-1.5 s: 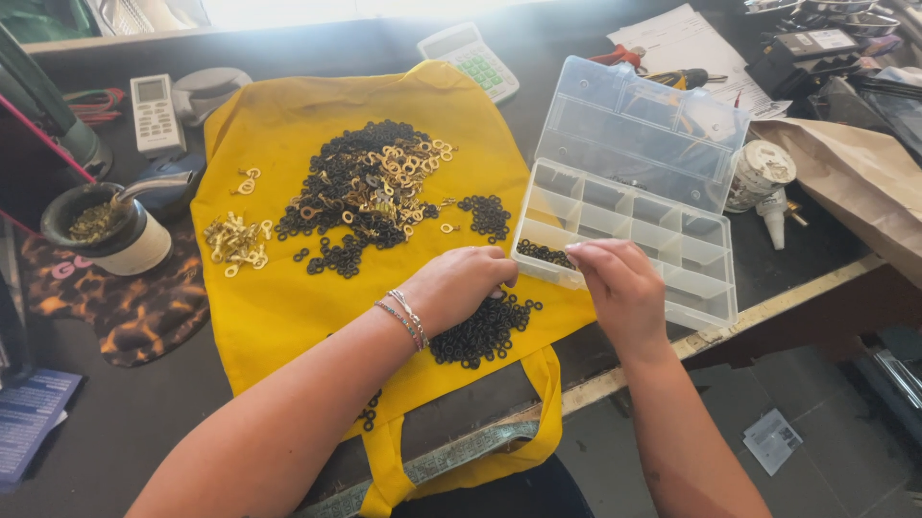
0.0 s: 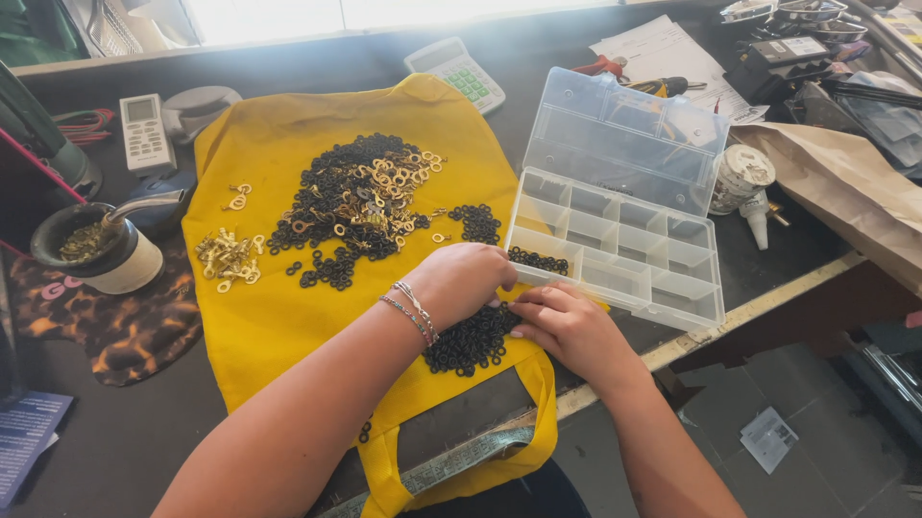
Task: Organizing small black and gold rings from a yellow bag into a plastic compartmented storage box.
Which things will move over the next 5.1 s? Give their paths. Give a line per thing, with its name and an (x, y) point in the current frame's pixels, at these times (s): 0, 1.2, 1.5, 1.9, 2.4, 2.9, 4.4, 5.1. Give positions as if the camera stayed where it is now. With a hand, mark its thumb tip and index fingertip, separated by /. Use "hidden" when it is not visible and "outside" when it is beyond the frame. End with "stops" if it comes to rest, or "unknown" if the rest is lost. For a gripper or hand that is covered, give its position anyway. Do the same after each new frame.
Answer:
small black ring: hidden hidden (511, 312) (517, 313) (568, 266) hidden hidden hidden
left hand: (495, 301)/(506, 289) (508, 259)/(533, 261) (508, 283)/(514, 295) (504, 308)/(504, 304) (500, 311)/(505, 303) (516, 264)/(527, 267) (534, 258)/(529, 258) (491, 269)/(494, 257)
right hand: (515, 328)/(511, 306) (548, 286)/(550, 275) (517, 327)/(515, 311) (523, 318)/(522, 308) (566, 274)/(572, 261) (520, 322)/(521, 304) (531, 302)/(533, 292) (528, 309)/(524, 290)

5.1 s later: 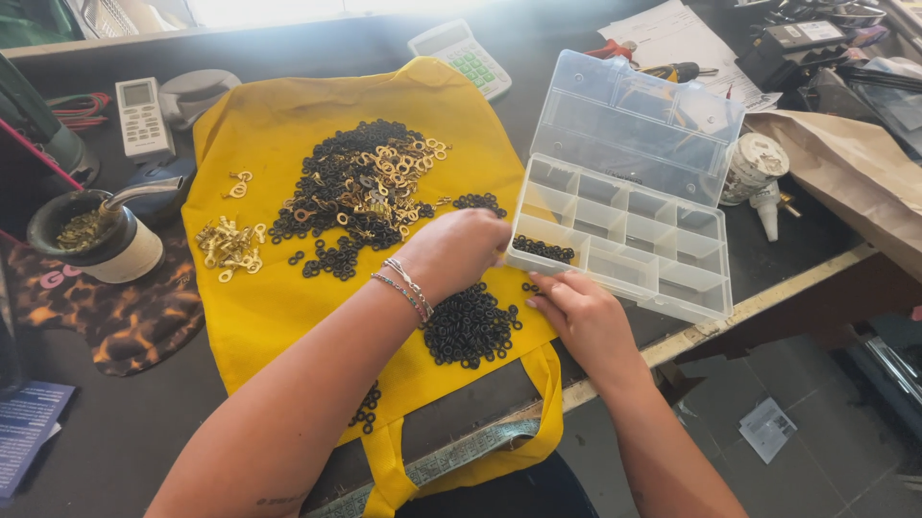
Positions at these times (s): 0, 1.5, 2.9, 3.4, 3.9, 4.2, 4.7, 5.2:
small black ring: hidden hidden (521, 318) (525, 302) (570, 253) hidden hidden hidden
small black ring: hidden hidden hidden hidden hidden hidden (510, 306) (532, 285)
small black ring: hidden hidden hidden hidden hidden hidden (489, 301) (507, 289)
left hand: (497, 259)/(500, 248) (496, 291)/(503, 292) (486, 295)/(488, 293) (528, 249)/(533, 250) (507, 254)/(518, 260) (477, 295)/(486, 275) (481, 312)/(490, 301) (505, 293)/(502, 292)
right hand: (534, 301)/(530, 281) (513, 323)/(510, 306) (513, 327)/(514, 307) (529, 304)/(528, 295) (574, 263)/(574, 249) (508, 328)/(507, 302) (516, 317)/(512, 297) (536, 292)/(533, 275)

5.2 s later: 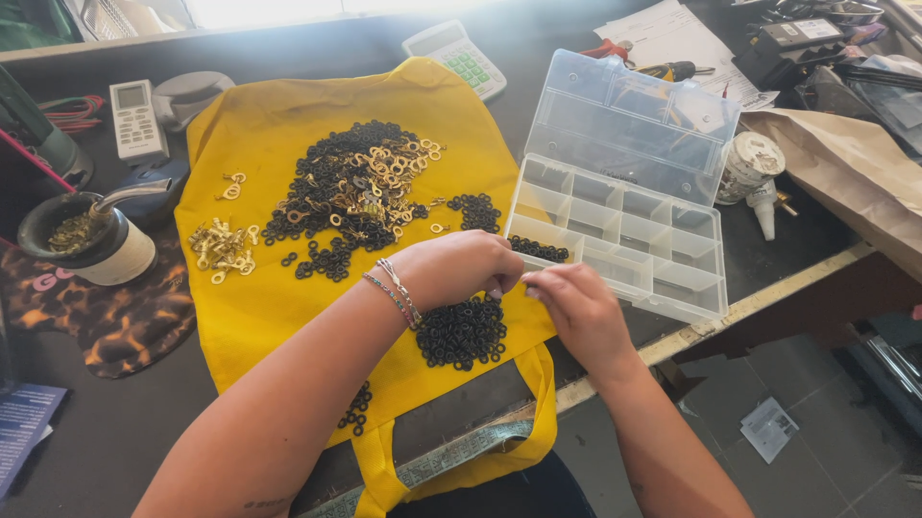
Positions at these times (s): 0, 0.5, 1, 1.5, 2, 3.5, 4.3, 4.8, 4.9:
small black ring: (526, 285) (558, 251) hidden hidden hidden hidden hidden hidden hidden
small black ring: (500, 289) (533, 247) hidden hidden hidden hidden hidden hidden hidden
small black ring: hidden hidden hidden (504, 309) (547, 262) hidden hidden hidden hidden
small black ring: hidden hidden hidden hidden hidden hidden (490, 358) (557, 251) (552, 256)
small black ring: hidden hidden hidden hidden hidden hidden (494, 327) (537, 258) (544, 248)
left hand: (498, 293)/(495, 292) (533, 246)/(528, 245) (497, 246)/(515, 256) (492, 313)/(499, 301) (491, 302)/(502, 294) (461, 381)/(507, 347) (490, 338)/(497, 329) (531, 263)/(532, 258) (537, 248)/(537, 246)
right hand: (529, 292)/(526, 275) (557, 261)/(562, 245) (490, 330)/(494, 287) (505, 318)/(498, 298) (551, 270)/(548, 253) (560, 265)/(563, 253) (495, 361)/(494, 353) (557, 259)/(563, 246) (552, 266)/(556, 249)

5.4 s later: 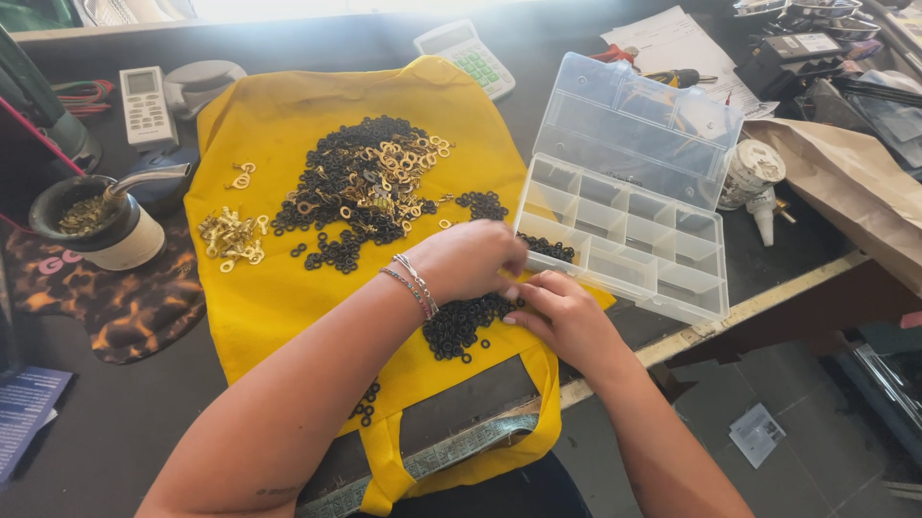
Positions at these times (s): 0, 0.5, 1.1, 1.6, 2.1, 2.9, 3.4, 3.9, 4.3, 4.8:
small black ring: hidden (502, 309) (557, 254) hidden hidden hidden hidden hidden hidden hidden
small black ring: hidden hidden hidden hidden hidden hidden hidden (505, 303) (500, 300) (553, 256)
left hand: (513, 294)/(512, 277) (492, 310)/(500, 298) (543, 260)/(547, 251) (518, 252)/(524, 255) (499, 301)/(501, 296) (529, 244)/(534, 250) (465, 275)/(475, 264) (492, 284)/(489, 281) (485, 297)/(492, 292) (497, 285)/(497, 284)
right hand: (507, 314)/(509, 290) (507, 316)/(503, 299) (561, 264)/(561, 248) (545, 285)/(549, 273) (554, 294)/(559, 286) (541, 286)/(543, 272) (506, 315)/(502, 299) (510, 313)/(510, 298) (504, 307)/(501, 291) (552, 270)/(557, 256)

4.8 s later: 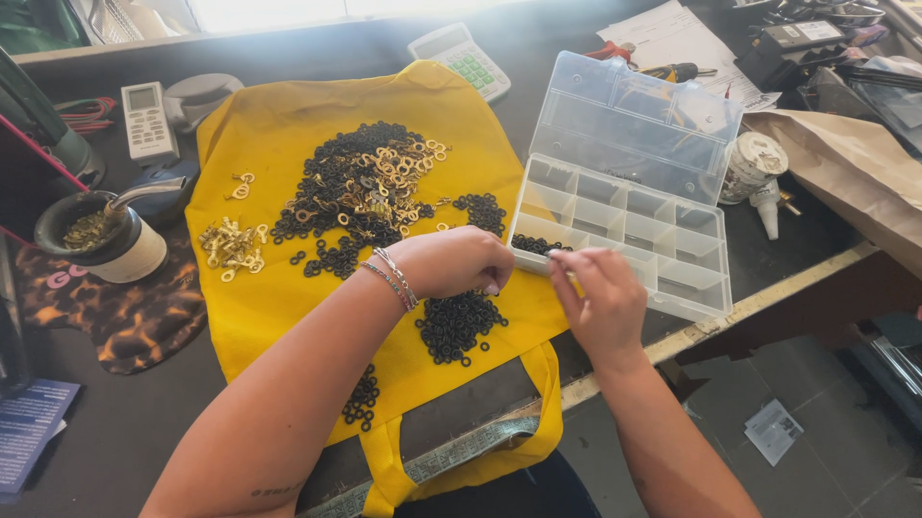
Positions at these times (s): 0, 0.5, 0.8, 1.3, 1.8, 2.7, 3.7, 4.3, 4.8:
small black ring: hidden hidden hidden hidden hidden hidden hidden (500, 314) (560, 251)
left hand: (494, 288)/(495, 286) (533, 245)/(534, 248) (511, 248)/(513, 238) (495, 301)/(492, 295) (535, 247)/(529, 248) (485, 302)/(485, 299) (548, 242)/(544, 234) (478, 324)/(488, 301) (485, 325)/(489, 320)
right hand: (550, 270)/(555, 256) (520, 294)/(521, 284) (499, 321)/(497, 303) (536, 286)/(535, 274) (500, 315)/(500, 297) (507, 315)/(506, 301) (492, 332)/(492, 311) (507, 320)/(502, 305) (560, 261)/(566, 245)

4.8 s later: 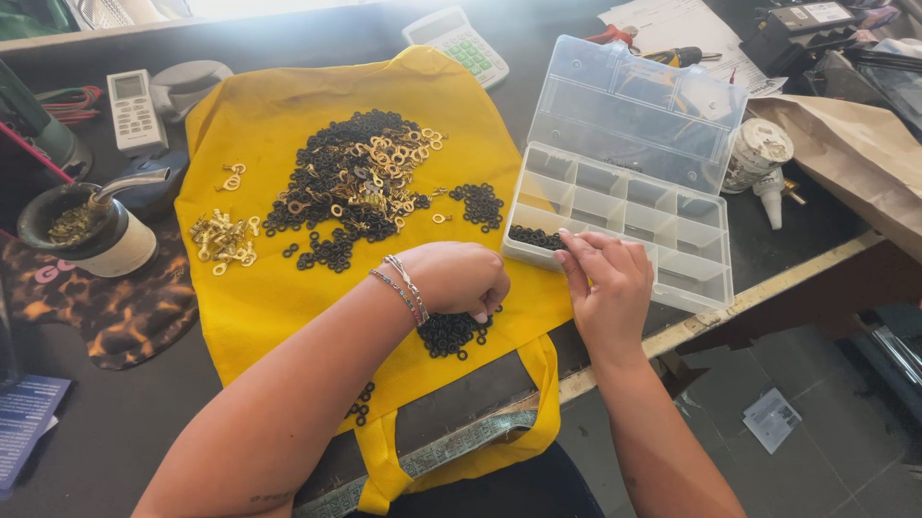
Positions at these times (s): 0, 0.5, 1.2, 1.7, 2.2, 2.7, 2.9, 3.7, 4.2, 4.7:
small black ring: hidden hidden hidden hidden hidden (473, 337) (479, 325) (481, 301) (526, 235) hidden
left hand: (481, 318)/(485, 312) (485, 329)/(483, 309) (503, 303)/(495, 288) (532, 232)/(529, 225) (493, 283)/(497, 294) (459, 351)/(457, 353) (456, 340)/(456, 340) (456, 345)/(453, 350) (453, 334)/(452, 350) (473, 346)/(487, 332)
right hand: (557, 252)/(563, 236) (494, 325)/(491, 308) (531, 287)/(532, 275) (532, 279)/(531, 270) (493, 344)/(488, 334) (478, 344)/(478, 336) (486, 337)/(477, 317) (492, 308)/(483, 298) (530, 248)/(529, 233) (473, 329)/(456, 303)

